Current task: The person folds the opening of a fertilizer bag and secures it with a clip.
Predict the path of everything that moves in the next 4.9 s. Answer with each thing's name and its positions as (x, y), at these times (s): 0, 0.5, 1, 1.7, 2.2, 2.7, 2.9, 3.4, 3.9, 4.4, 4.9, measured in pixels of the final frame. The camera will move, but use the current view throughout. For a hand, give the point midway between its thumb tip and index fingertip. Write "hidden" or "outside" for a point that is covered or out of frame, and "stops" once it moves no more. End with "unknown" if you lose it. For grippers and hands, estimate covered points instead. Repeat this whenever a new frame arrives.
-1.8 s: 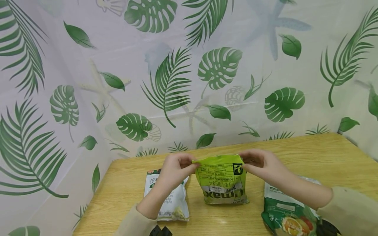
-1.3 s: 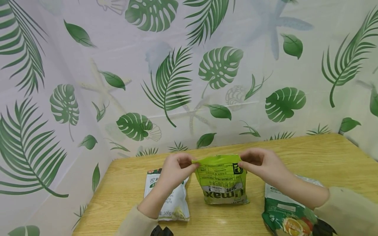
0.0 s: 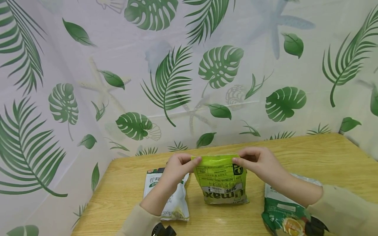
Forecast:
left hand: (199, 161) (199, 159) (199, 160) (204, 155) (205, 155) (207, 158) (207, 159) (206, 158) (207, 158) (215, 157) (216, 157)
right hand: (234, 157) (235, 157) (236, 157) (234, 153) (234, 153) (234, 155) (234, 156) (234, 156) (234, 156) (231, 154) (226, 156)

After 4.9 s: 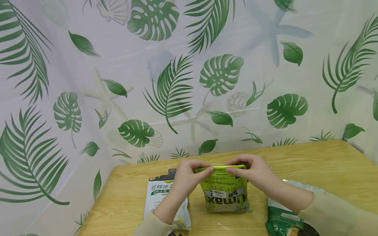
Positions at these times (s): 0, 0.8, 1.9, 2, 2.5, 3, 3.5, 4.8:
right hand: (228, 163) (228, 164) (228, 165) (228, 165) (228, 164) (229, 164) (229, 163) (237, 152)

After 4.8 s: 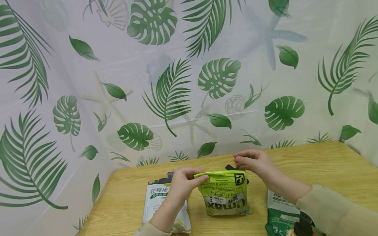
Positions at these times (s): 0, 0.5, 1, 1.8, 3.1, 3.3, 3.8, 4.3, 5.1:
right hand: (236, 154) (240, 154) (240, 151) (239, 152) (243, 155) (242, 156) (242, 158) (241, 163) (239, 165)

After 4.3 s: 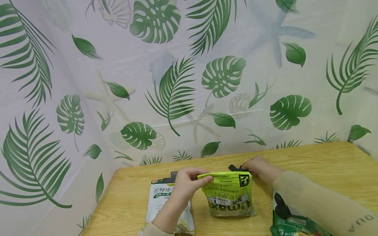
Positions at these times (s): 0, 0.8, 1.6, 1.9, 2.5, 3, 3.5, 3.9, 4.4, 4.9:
wide black bag clip: (240, 170) (239, 171) (238, 170) (239, 169) (240, 169) (242, 168) (246, 167) (246, 162) stops
right hand: (245, 163) (243, 165) (242, 162) (241, 162) (242, 160) (244, 156) (242, 155) (243, 149) stops

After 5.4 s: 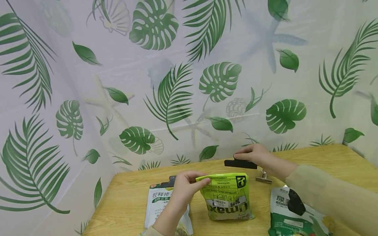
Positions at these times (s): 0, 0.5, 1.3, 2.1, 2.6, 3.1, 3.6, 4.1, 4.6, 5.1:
wide black bag clip: (241, 163) (242, 163) (239, 161) (235, 161) (233, 162) (232, 168) (230, 166) (229, 170) (229, 176) (227, 172)
right hand: (237, 153) (239, 152) (236, 150) (232, 150) (229, 152) (227, 158) (225, 155) (230, 161) (231, 165) (231, 162)

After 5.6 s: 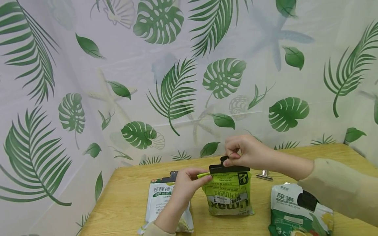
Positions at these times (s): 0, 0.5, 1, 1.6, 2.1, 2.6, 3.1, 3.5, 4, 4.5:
right hand: (234, 157) (228, 161) (228, 157) (226, 163) (226, 164) (226, 165) (223, 163) stops

